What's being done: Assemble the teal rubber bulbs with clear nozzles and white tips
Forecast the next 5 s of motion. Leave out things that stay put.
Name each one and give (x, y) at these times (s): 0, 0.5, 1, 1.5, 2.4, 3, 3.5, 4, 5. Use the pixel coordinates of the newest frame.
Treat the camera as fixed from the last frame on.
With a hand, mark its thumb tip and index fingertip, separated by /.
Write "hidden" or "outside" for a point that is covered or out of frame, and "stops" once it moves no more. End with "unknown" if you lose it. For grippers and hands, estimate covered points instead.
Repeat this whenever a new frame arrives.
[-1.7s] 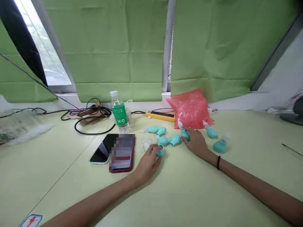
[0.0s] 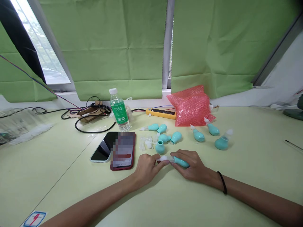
teal rubber bulb: (181, 162) (184, 158) (179, 172) (181, 167) (180, 167) (180, 168) (182, 167) (181, 163) (180, 175)
white soft tip: (163, 158) (166, 157) (175, 156) stops
clear plastic nozzle: (171, 159) (173, 154) (170, 161) (172, 160) (170, 159) (170, 160) (174, 157) (170, 156) (170, 173)
left hand: (168, 161)/(158, 169) (166, 162)/(162, 157) (169, 164)/(170, 173) (169, 162)/(170, 170) (167, 164)/(166, 167) (164, 166)/(164, 167) (163, 159)/(162, 161) (165, 161)/(165, 157) (172, 166)/(165, 183)
right hand: (174, 164)/(170, 157) (175, 158)/(173, 152) (174, 163)/(172, 172) (173, 164)/(171, 165) (173, 164)/(170, 164) (173, 163)/(170, 164) (176, 161)/(174, 164) (173, 162)/(170, 159) (172, 182)/(172, 178)

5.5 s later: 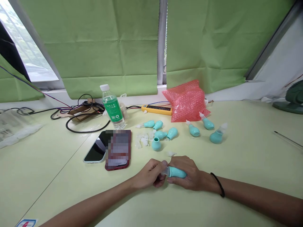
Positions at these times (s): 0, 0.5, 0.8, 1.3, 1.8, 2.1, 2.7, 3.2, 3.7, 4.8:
teal rubber bulb: (177, 172) (181, 150) (172, 144) stops
teal rubber bulb: (216, 137) (216, 137) (216, 137) (216, 137) (212, 139) (168, 179) (160, 172) (161, 175) (164, 176) (180, 178)
white soft tip: (225, 125) (225, 125) (225, 125) (223, 126) (222, 127) (183, 163) (181, 147) stops
clear plastic nozzle: (165, 171) (165, 162) (163, 149) stops
clear plastic nozzle: (222, 130) (222, 130) (222, 130) (219, 131) (217, 131) (176, 169) (166, 163) (166, 158) (165, 157) (170, 157)
left hand: (168, 161)/(161, 180) (162, 154)/(161, 160) (160, 161)/(162, 150) (170, 179)/(172, 167) (168, 176)/(172, 165) (180, 195)/(176, 162) (171, 172)/(170, 174) (166, 162)/(164, 159) (167, 165)/(160, 165) (162, 166)/(167, 163)
right hand: (168, 180)/(169, 175) (175, 152)/(174, 148) (173, 142)/(171, 137) (202, 119)/(205, 106) (213, 128)/(228, 131) (182, 171)/(188, 168) (176, 136)/(187, 148) (178, 137)/(192, 144) (167, 164)/(166, 168) (171, 156)/(172, 168)

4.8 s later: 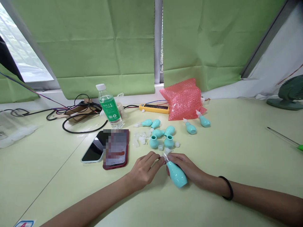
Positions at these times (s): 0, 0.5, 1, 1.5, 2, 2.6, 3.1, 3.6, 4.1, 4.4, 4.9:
teal rubber bulb: (177, 175) (177, 175) (178, 174) (179, 174) (178, 179) (186, 165) (182, 134) stops
teal rubber bulb: (205, 122) (205, 122) (205, 122) (205, 122) (205, 122) (205, 122) (205, 122) (201, 120) (202, 122) (178, 171) (180, 181)
white soft tip: (198, 113) (198, 113) (198, 113) (198, 113) (198, 113) (198, 113) (198, 113) (197, 112) (200, 102) (159, 167) (151, 148)
clear plastic nozzle: (166, 155) (166, 155) (165, 156) (168, 156) (164, 180) (161, 173) (158, 153) (155, 151) hidden hidden hidden
clear plastic nozzle: (200, 115) (200, 115) (200, 115) (200, 115) (200, 115) (200, 115) (200, 115) (200, 113) (200, 110) (165, 169) (165, 179)
left hand: (159, 164)/(164, 161) (162, 162)/(165, 163) (158, 158)/(159, 160) (153, 154)/(155, 155) (173, 182)/(164, 189) (168, 174)/(160, 181) (152, 157)/(157, 149) (165, 175)/(166, 167) (163, 171)/(164, 167) (162, 163)/(158, 170) (152, 142)/(150, 154)
right hand: (168, 154)/(169, 166) (167, 156)/(167, 166) (168, 154)/(167, 164) (169, 155)/(170, 165) (167, 190)/(171, 184) (178, 177)/(177, 172) (181, 131)/(180, 128) (197, 121)/(198, 115) (196, 124)/(202, 119) (173, 173)/(170, 165) (174, 185)/(169, 178)

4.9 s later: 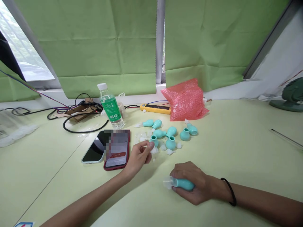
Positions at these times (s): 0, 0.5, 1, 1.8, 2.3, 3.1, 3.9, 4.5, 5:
teal rubber bulb: (154, 141) (154, 141) (154, 141) (154, 141) (154, 141) (154, 141) (154, 141) (150, 140) (145, 136)
teal rubber bulb: (184, 184) (181, 167) (178, 170) (179, 178) (178, 173) (183, 173) (180, 189) (181, 132) (174, 120)
clear plastic nozzle: (169, 182) (170, 160) (167, 156) (168, 161) (168, 161) (171, 163) (166, 188) hidden hidden
left hand: (154, 144)/(152, 156) (152, 148)/(148, 134) (167, 163)/(163, 161) (166, 164)/(167, 171) (165, 164)/(167, 173) (151, 153)/(153, 156) (173, 182)/(163, 193) (162, 164)/(165, 159) (158, 150)/(165, 144)
right hand: (177, 188)/(172, 180) (173, 170)/(172, 163) (172, 165)/(173, 160) (171, 175)/(177, 168) (171, 174)/(175, 167) (176, 174)/(176, 164) (173, 198)/(176, 192) (181, 137)/(177, 129) (173, 120)/(172, 115)

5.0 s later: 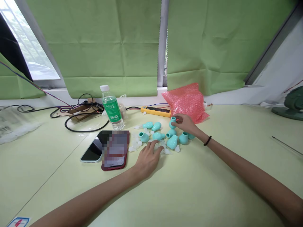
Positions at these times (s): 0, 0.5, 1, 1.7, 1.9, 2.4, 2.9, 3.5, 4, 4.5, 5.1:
teal rubber bulb: (191, 136) (191, 136) (194, 133) (181, 178) (181, 169) (179, 167) (178, 173) stops
teal rubber bulb: (171, 134) (165, 131) stops
white soft tip: hidden hidden (186, 125) (158, 162) (157, 153) (156, 150) (156, 147) stops
clear plastic nozzle: hidden hidden (190, 128) (169, 174) (169, 164) (167, 162) (167, 163) (168, 164) stops
left hand: (156, 153)/(163, 147) (163, 162)/(166, 158) (164, 163)/(167, 161) (160, 151)/(155, 171) (162, 154)/(160, 154) (165, 166)/(167, 158) (163, 167)/(164, 166) (162, 167)/(161, 168) stops
right hand: (172, 123)/(171, 118) (177, 124)/(175, 121) (189, 129)/(191, 127) (175, 180)/(168, 173) (173, 170)/(170, 161) (172, 168)/(168, 164) (170, 167)/(171, 168) (170, 169)/(171, 170) (170, 170)/(169, 171) (170, 165)/(172, 170) (169, 168)/(171, 171)

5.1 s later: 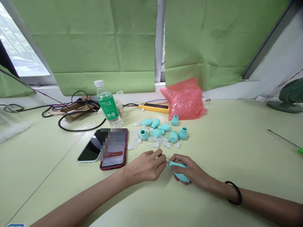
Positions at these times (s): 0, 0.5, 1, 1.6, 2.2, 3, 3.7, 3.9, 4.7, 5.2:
teal rubber bulb: (180, 172) (181, 169) (181, 170) (183, 166) (180, 187) (196, 129) (188, 127) stops
teal rubber bulb: (146, 122) (146, 122) (146, 122) (146, 122) (146, 122) (146, 122) (146, 122) (146, 116) (180, 160) (183, 161)
white soft tip: (135, 124) (135, 124) (135, 124) (135, 124) (135, 124) (135, 124) (137, 124) (137, 114) hidden hidden
clear plastic nozzle: (168, 163) (168, 158) (169, 160) (171, 153) (166, 183) (163, 152) (164, 151) (164, 151) hidden hidden
clear plastic nozzle: (139, 124) (139, 124) (139, 124) (139, 124) (139, 124) (139, 124) (140, 124) (139, 114) (167, 152) (167, 157)
left hand: (163, 164)/(162, 165) (162, 160)/(162, 160) (164, 162)/(168, 158) (158, 152)/(159, 153) (180, 189)/(166, 190) (158, 157)/(159, 147) (138, 126)/(138, 122) (137, 117)/(137, 115) (153, 150)/(158, 144) (168, 159)/(169, 156)
right hand: (170, 165)/(172, 169) (172, 162)/(171, 163) (171, 162)/(171, 164) (175, 160)/(175, 156) (173, 195)/(173, 194) (197, 131)/(193, 127) (191, 123)/(191, 120) (198, 121)/(201, 116) (176, 164)/(173, 157) (176, 163)/(176, 158)

